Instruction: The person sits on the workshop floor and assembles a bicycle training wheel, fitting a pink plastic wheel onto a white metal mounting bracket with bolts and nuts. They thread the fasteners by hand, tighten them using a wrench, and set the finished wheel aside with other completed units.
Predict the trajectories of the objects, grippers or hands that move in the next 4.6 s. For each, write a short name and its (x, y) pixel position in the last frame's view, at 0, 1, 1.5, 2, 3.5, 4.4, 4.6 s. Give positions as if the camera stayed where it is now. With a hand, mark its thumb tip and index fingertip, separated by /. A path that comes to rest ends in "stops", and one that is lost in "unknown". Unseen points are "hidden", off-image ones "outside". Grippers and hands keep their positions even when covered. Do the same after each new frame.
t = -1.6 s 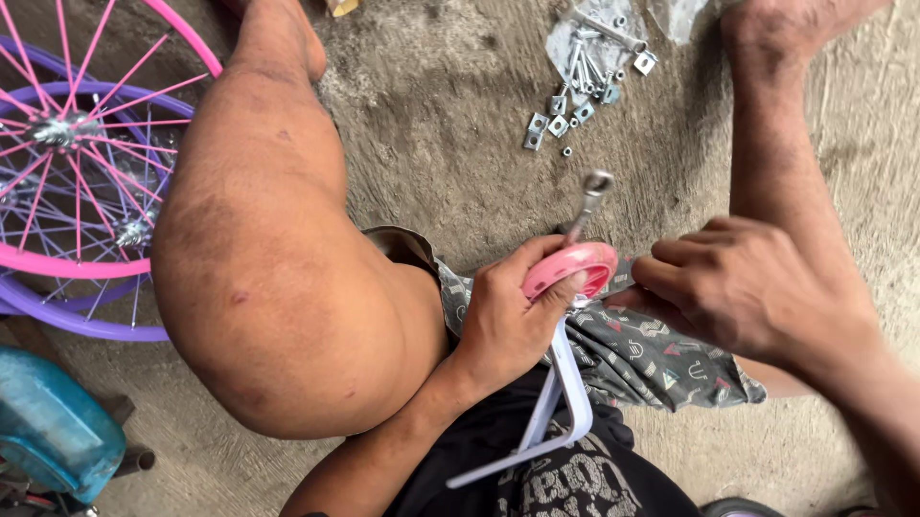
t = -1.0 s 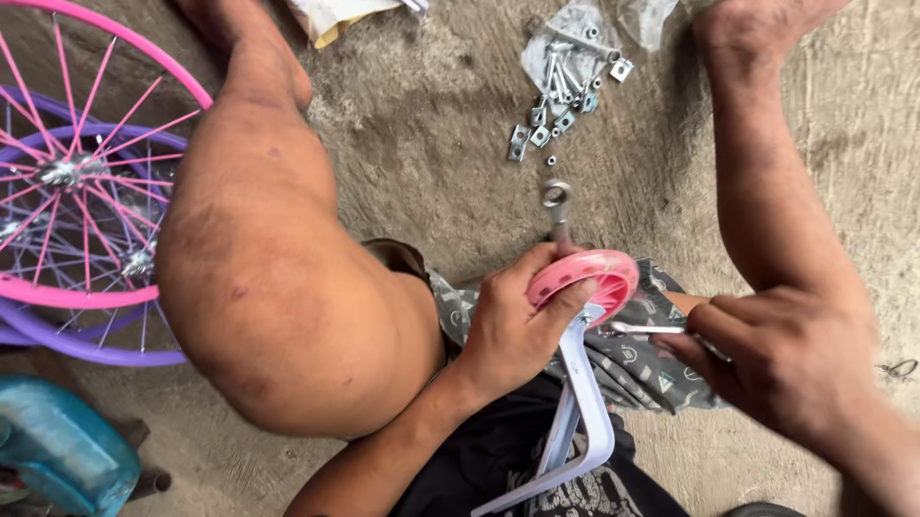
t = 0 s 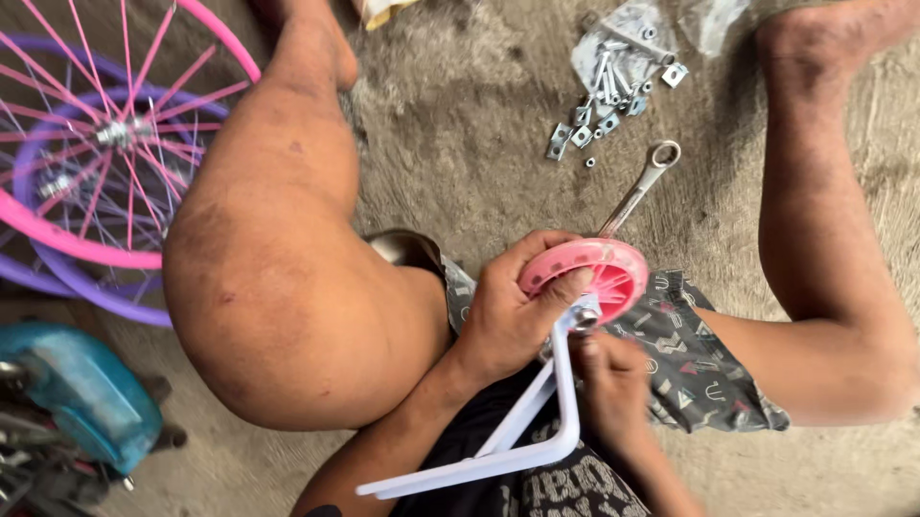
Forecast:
pink training wheel with white bracket attached: (575, 313) (585, 314) (585, 324) (581, 317) (597, 326) (707, 285) (688, 299)
silver combination wrench: (635, 194) (570, 227) (572, 246) (533, 246) (543, 243) (561, 229) (559, 230)
silver combination wrench: hidden hidden hidden (617, 319) (702, 301) hidden hidden
left hand: (589, 276)/(586, 248) (601, 282)/(592, 266) (612, 293)/(599, 274) (596, 286)/(581, 272) (617, 310)/(616, 278) (615, 308)/(555, 271) (613, 303)/(560, 276)
right hand: (584, 338)/(577, 365) (639, 325)/(680, 297) (659, 322)/(667, 286) (616, 324)/(634, 321) (679, 343)/(686, 324) (725, 322)/(706, 281) (712, 334)/(694, 305)

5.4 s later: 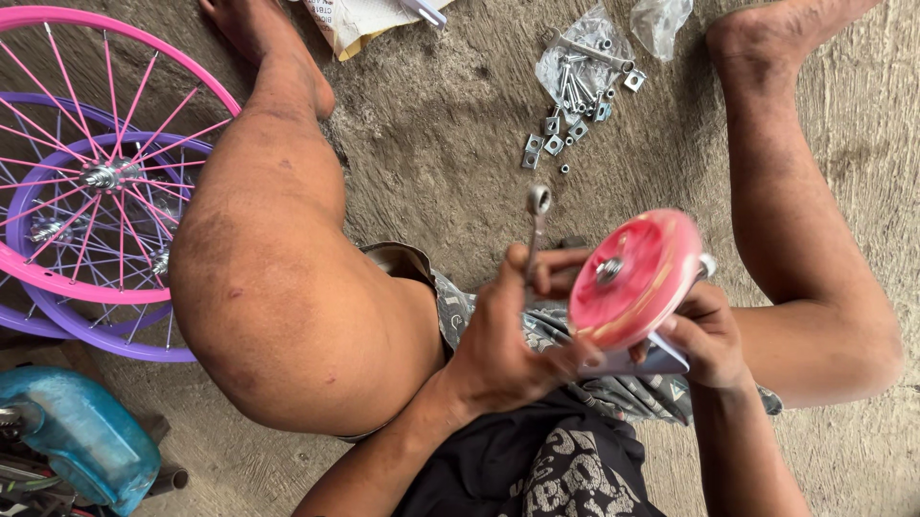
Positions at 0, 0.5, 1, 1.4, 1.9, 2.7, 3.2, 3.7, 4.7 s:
pink training wheel with white bracket attached: (635, 294) (636, 283) (725, 212) (692, 254) (676, 264) (785, 169) (729, 194) (664, 182) outside
silver combination wrench: (535, 237) (485, 223) (502, 255) (480, 242) (491, 242) (564, 309) (537, 283) (593, 292) hidden
silver combination wrench: (704, 270) (699, 264) (803, 224) (762, 251) (750, 260) (854, 186) (772, 215) (701, 203) (590, 209)
left hand: (573, 361)/(559, 289) (515, 267)/(518, 276) (490, 265)/(509, 319) (472, 276)/(490, 315) (479, 273)/(499, 311) (570, 347)/(613, 377) (534, 314)/(571, 317) (574, 305)/(580, 296) outside
right hand: (671, 325)/(646, 317) (662, 308)/(639, 303) (715, 260)/(701, 240) (706, 286)/(687, 284) (696, 294)/(677, 284) (726, 244)/(700, 219) (723, 234)/(698, 236) (668, 208)/(637, 201) (562, 222)/(543, 219)

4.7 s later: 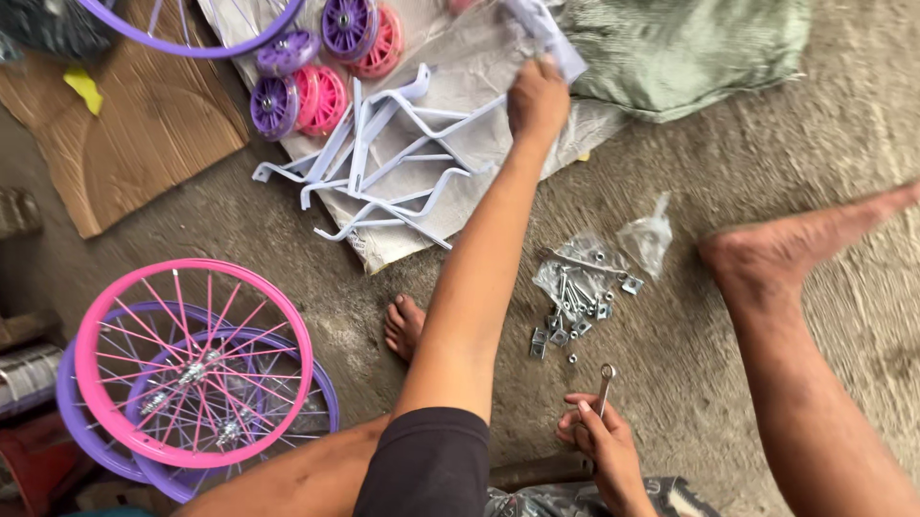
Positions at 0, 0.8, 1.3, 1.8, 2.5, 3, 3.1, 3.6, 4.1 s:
pink training wheel with white bracket attached: (535, 23) (557, 40) (557, 40) (557, 40) (557, 40) hidden hidden hidden hidden
silver combination wrench: (602, 398) (597, 389) (593, 387) (591, 386) (542, 402) (542, 415) stops
pink plastic training wheel: (379, 43) (379, 43) (379, 43) (400, 61) (424, 305) (474, 299) (472, 293) (495, 332) (496, 320)
left hand: (551, 31)/(556, 60) (480, 152)/(476, 145) unknown
right hand: (580, 401)/(564, 392) (583, 393)/(567, 384) (582, 395)/(569, 387) (581, 396)/(569, 389) (553, 409)/(560, 393) (578, 341)/(589, 334) (589, 307)/(609, 300) (581, 285)/(591, 275) (547, 341)/(550, 333)

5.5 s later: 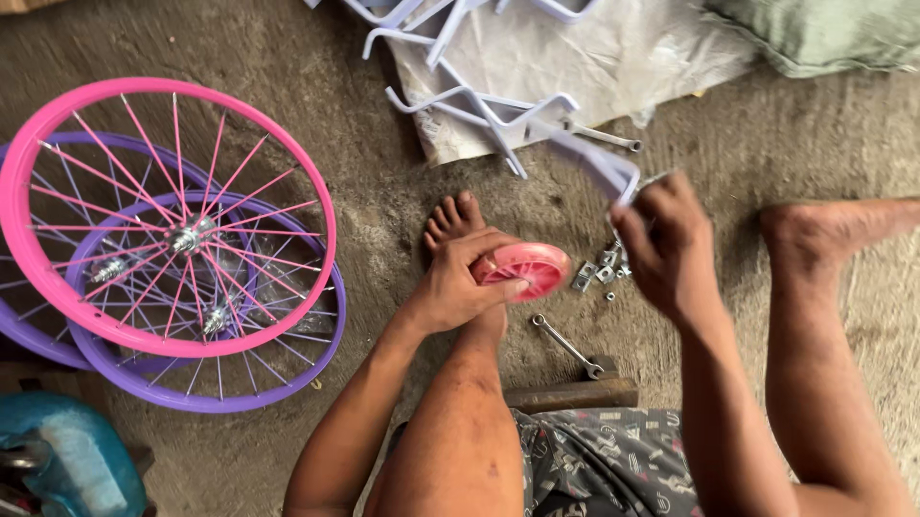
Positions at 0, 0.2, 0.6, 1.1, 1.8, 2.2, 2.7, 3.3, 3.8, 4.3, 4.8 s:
pink plastic training wheel: (523, 271) (535, 280) (541, 281) (562, 297) (547, 222) (553, 221) (586, 241) (599, 276) (592, 265) (601, 270) (592, 262)
white metal mounting bracket: (597, 165) (568, 236) (529, 222) (532, 230) hidden hidden (533, 218) (541, 211) hidden hidden hidden
steel axle bolt: hidden hidden hidden hidden (580, 259) (563, 246) (575, 260) (587, 274) (574, 256) hidden hidden
left hand: (521, 287)/(521, 249) (528, 297)/(543, 253) (540, 304)/(553, 237) (562, 305)/(583, 263) (535, 217)/(538, 171) (546, 224)/(539, 171) (552, 257)/(571, 242) (578, 256)/(560, 242) (564, 268)/(566, 250) (577, 288)/(577, 269) (577, 280)/(573, 256)
right hand: (610, 207)/(617, 210) (575, 248)/(571, 251) (554, 265)/(541, 256) (605, 262)/(586, 263) (576, 263)/(587, 258) (563, 260)/(574, 259) (594, 237)/(590, 225) (608, 269)/(603, 239) (619, 269)/(609, 267) (627, 265)/(615, 265) (615, 265)/(605, 241)

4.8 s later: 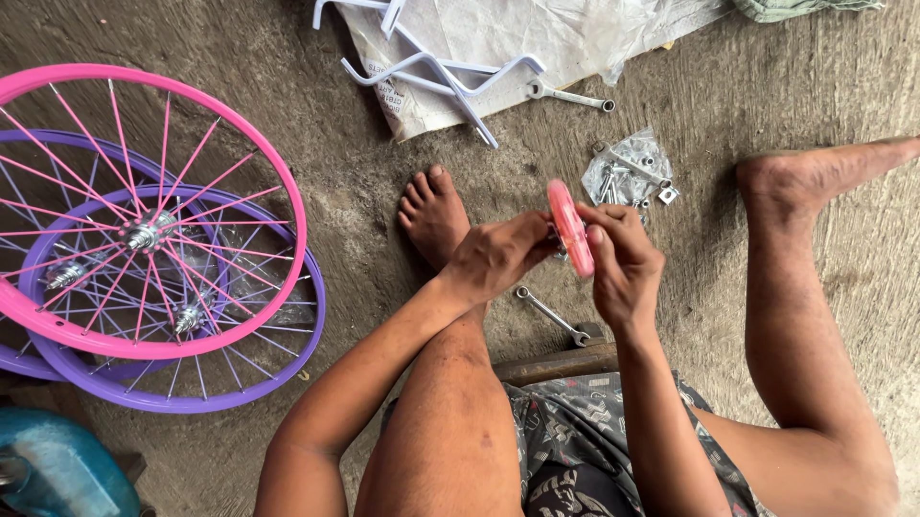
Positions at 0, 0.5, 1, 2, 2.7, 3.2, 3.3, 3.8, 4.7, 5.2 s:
pink plastic training wheel: (571, 228) (557, 207) (552, 221) (552, 169) (412, 215) (476, 466) (525, 406) (534, 350) (542, 352) (540, 355)
white metal mounting bracket: hidden (563, 235) (528, 258) (521, 242) (320, 319) (446, 508) (466, 478) (514, 455) (539, 463) (541, 469)
left hand: (557, 249)/(551, 225) (548, 234)/(521, 188) (503, 223)/(491, 193) (546, 207)/(553, 158) (401, 240)/(403, 221) (481, 414)/(479, 393) (517, 402)/(517, 387) (534, 381)/(534, 354) (531, 375)/(530, 348) (529, 380)/(527, 341)
right hand: (593, 230)/(582, 206) (549, 238)/(568, 193) (557, 248)/(558, 204) (583, 206)/(577, 170) (627, 154)/(655, 149) (625, 167)/(646, 163) (621, 203)/(635, 195) (583, 406)/(594, 390) (557, 384)/(568, 371) (557, 382)/(566, 372)

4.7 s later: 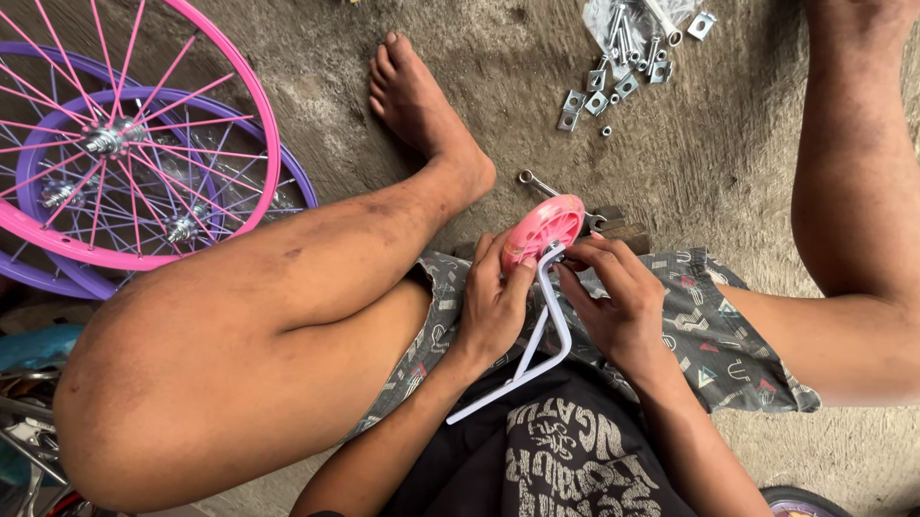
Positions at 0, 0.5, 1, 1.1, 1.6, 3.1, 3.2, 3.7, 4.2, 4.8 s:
left hand: (531, 259)/(531, 232) (529, 265)/(527, 225) (534, 268)/(532, 227) (534, 267)/(532, 227) (534, 267)/(532, 227) (546, 264)/(542, 241) (546, 265)/(542, 241) (548, 266)/(543, 235) (549, 266)/(544, 235) (545, 267)/(547, 249)
right hand: (560, 266)/(569, 249) (560, 264)/(569, 252) (566, 272)/(577, 252) (568, 271)/(576, 254) (566, 270)/(575, 253) (566, 274)/(581, 258) stops

